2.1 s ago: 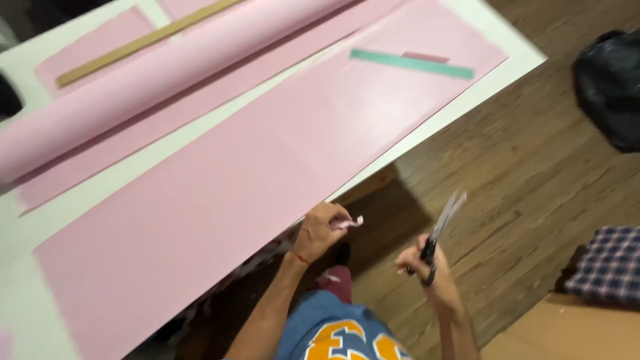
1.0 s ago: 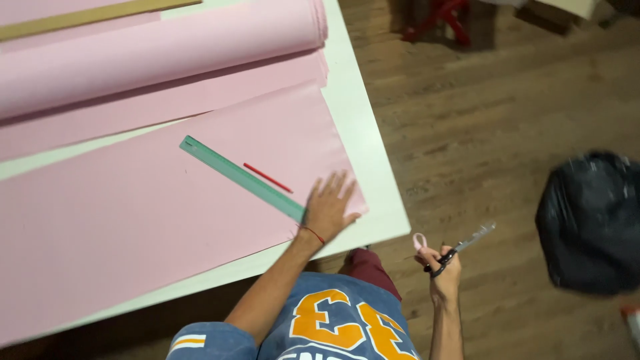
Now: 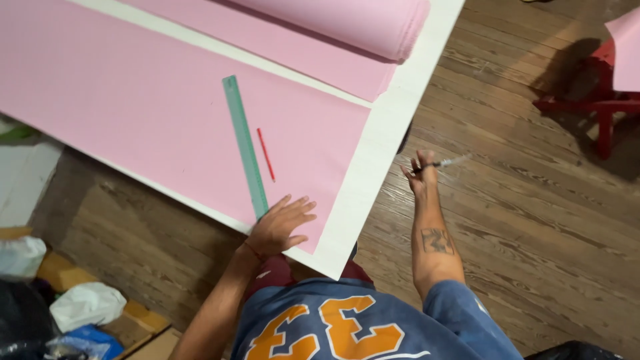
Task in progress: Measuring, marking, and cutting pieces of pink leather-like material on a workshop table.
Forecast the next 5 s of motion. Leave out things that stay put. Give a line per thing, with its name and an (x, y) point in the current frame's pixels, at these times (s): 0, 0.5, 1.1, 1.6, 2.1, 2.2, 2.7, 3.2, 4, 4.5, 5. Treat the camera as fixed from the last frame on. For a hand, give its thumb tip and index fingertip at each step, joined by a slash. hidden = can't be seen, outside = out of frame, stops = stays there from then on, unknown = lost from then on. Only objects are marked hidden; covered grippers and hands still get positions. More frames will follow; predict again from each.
black-handled scissors: (436, 165) (465, 256) (399, 219) (365, 241) (368, 239) (370, 241) (366, 254) (369, 270) (294, 257) (207, 261) (198, 233)
green plastic ruler: (246, 148) (246, 148) (246, 148) (276, 174) (256, 163) (249, 141) (291, 45) (299, 63) (310, 59) (310, 59) hidden
red pen: (266, 154) (266, 154) (266, 154) (285, 186) (266, 180) (258, 160) (309, 59) (313, 79) (312, 69) (312, 69) hidden
long pink leather strip: (160, 110) (160, 110) (160, 110) (160, 110) (160, 110) (160, 110) (160, 110) (160, 110) (113, 120) (67, 95) outside
left hand: (307, 242)/(316, 218) (300, 199)/(285, 168) (291, 169)/(311, 167) (303, 182)/(307, 174) (282, 178)/(287, 173) (275, 152)/(280, 152) (310, 57)/(322, 46) (307, 78)/(305, 76) (173, 178)/(159, 135) (186, 164)/(177, 121) (218, 204)/(216, 199)
right hand: (434, 152)/(420, 150) (473, 242)/(459, 237) (376, 226)/(386, 227) (330, 236)/(343, 245) (343, 237)/(346, 240) (342, 238)/(347, 241) (341, 248)/(346, 253) (342, 265)/(346, 269) (262, 266)/(277, 248) (187, 277)/(191, 275) (179, 241)/(183, 248)

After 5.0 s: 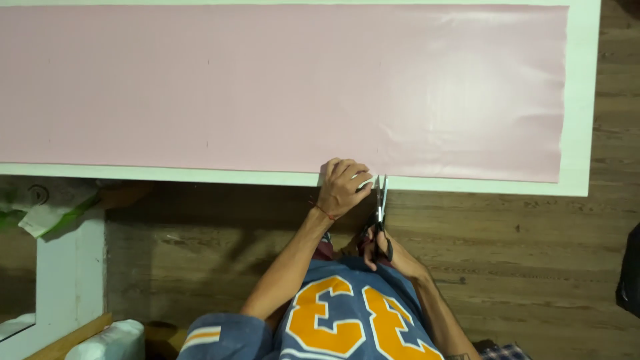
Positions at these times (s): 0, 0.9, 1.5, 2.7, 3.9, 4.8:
black-handled scissors: (381, 217) (373, 221) (374, 220) (374, 212) (380, 196) (379, 201)
long pink leather strip: (245, 88) (245, 88) (245, 88) (279, 104) (272, 96) (251, 75)
left hand: (373, 183)/(370, 178) (368, 188)/(365, 190) (368, 188)/(364, 192) (370, 184)/(366, 189) (372, 190)/(368, 196) (362, 206)/(367, 203)
right hand: (372, 230)/(362, 241) (372, 237)/(358, 239) (370, 237)/(361, 242) (365, 230)/(361, 236) (375, 206)/(367, 216) (374, 216)/(366, 224)

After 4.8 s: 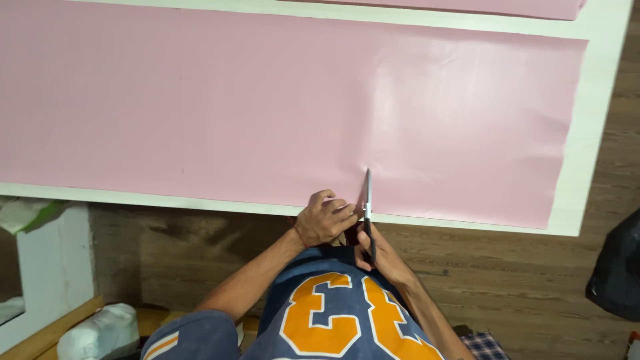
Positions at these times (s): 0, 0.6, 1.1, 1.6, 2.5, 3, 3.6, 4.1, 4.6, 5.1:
black-handled scissors: (368, 214) (378, 204) (381, 192) (383, 176) (384, 148) (387, 130) (390, 107) (395, 83) (398, 61) (430, 66)
long pink leather strip: (240, 108) (245, 101) (250, 98) (248, 95) (240, 95) (238, 95) (236, 95) (237, 94) (237, 97) (223, 85)
left hand: (350, 217)/(356, 213) (355, 217)/(356, 215) (355, 214)/(349, 218) (357, 214)/(347, 220) (358, 215)/(368, 212) (358, 216)/(368, 213) (359, 215)/(368, 213) (360, 215)/(368, 213) (360, 216)/(369, 213) (352, 209)/(367, 207)
right hand: (362, 230)/(354, 235) (371, 217)/(361, 224) (374, 209)/(361, 203) (376, 195)/(363, 193) (377, 163)/(369, 172) (381, 149)/(373, 157) (385, 123)/(378, 137) (388, 98)/(383, 113) (392, 71)/(388, 94) (437, 82)/(411, 101)

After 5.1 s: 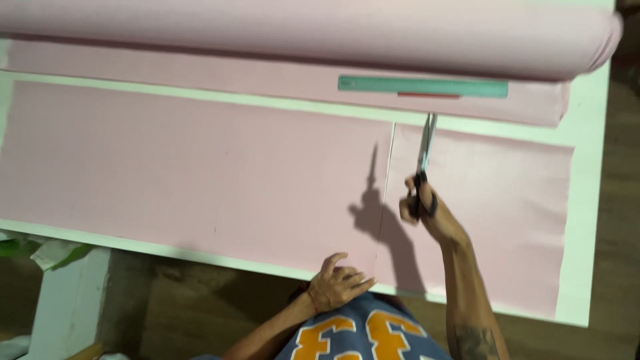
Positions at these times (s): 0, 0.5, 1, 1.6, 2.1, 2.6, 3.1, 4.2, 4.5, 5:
black-handled scissors: (423, 167) (371, 274) (309, 312) (291, 294) (295, 290) (296, 290) (297, 290) (299, 265) (297, 260) (299, 259)
long pink leather strip: (195, 180) (195, 180) (195, 180) (195, 180) (195, 180) (195, 180) (231, 191) (235, 186) (236, 183) (242, 179)
left hand: (361, 281)/(375, 280) (329, 273)/(322, 270) (285, 258)/(285, 258) (279, 260)/(277, 263) (283, 260)/(281, 264) (287, 263)/(284, 266) (290, 264)/(287, 266) (289, 263)/(286, 265) (291, 264)/(287, 265) (286, 268)/(284, 267)
right hand: (429, 182)/(409, 192) (393, 301)/(370, 304) (313, 333)/(305, 343) (281, 317)/(278, 326) (284, 314)/(282, 321) (286, 311)/(282, 319) (286, 308)/(283, 316) (292, 279)/(285, 292) (289, 268)/(284, 282) (293, 269)/(284, 276)

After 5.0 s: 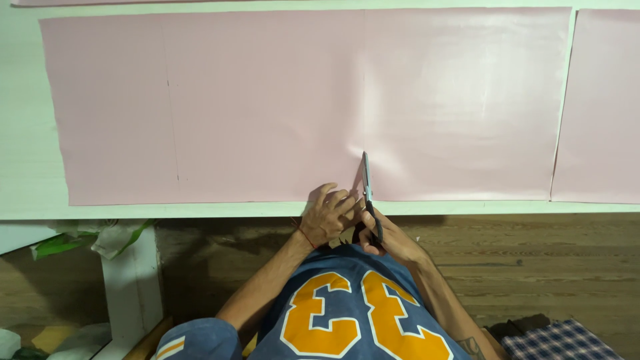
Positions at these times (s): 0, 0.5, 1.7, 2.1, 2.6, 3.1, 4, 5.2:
black-handled scissors: (368, 197) (366, 188) (333, 132) (333, 122) (332, 104) (333, 90) (333, 50) (543, 165)
long pink leather strip: (310, 106) (304, 107) (274, 94) (273, 97) (275, 97) (276, 97) (273, 97) (186, 120)
left hand: (351, 209)/(348, 209) (345, 210)/(339, 214) (326, 193)/(316, 195) (328, 194)/(326, 189) (326, 195)/(328, 186) (327, 197)/(329, 187) (328, 196)/(330, 189) (359, 185)/(359, 160)
right hand: (365, 208)/(353, 217) (362, 203)/(352, 211) (327, 146)/(321, 157) (328, 136)/(326, 151) (327, 114)/(326, 133) (329, 99)/(325, 119) (324, 55)/(326, 83) (493, 165)/(540, 176)

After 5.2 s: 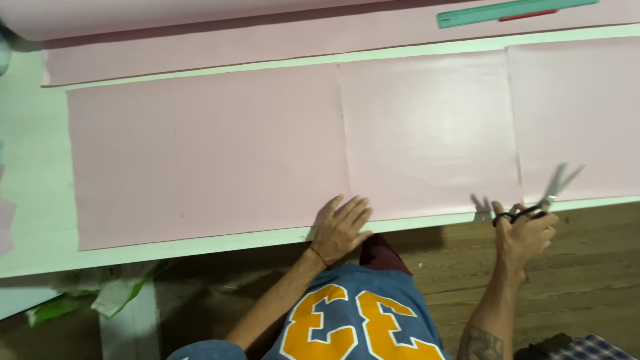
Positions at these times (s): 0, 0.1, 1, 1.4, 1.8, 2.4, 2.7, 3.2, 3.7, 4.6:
black-handled scissors: (541, 203) (528, 196) (614, 186) outside outside outside outside outside (544, 260) (358, 283)
long pink leather strip: (210, 156) (210, 156) (210, 156) (210, 156) (210, 156) (210, 156) (210, 156) (211, 196) (270, 181) (346, 158)
pink leather square with wavy edge: (582, 120) (582, 120) (582, 120) (552, 130) (524, 139) (485, 152) (489, 151) hidden hidden hidden
pink leather square: (428, 135) (425, 133) (464, 157) (613, 151) (597, 161) (526, 168) (527, 166) (571, 162) stops
left hand: (372, 232)/(371, 208) (370, 231)/(369, 207) (381, 243)/(387, 237) (518, 226)/(520, 221) (519, 246)/(521, 237) (457, 252)/(455, 249) (459, 249)/(458, 243) (314, 232)/(316, 221) (312, 240)/(304, 205) (317, 249)/(311, 235)
right hand: (495, 204)/(540, 213) (487, 193)/(534, 209) (574, 194)/(601, 187) outside outside (607, 204)/(633, 197) (616, 202)/outside outside (531, 272)/(514, 265) (367, 304)/(361, 310)

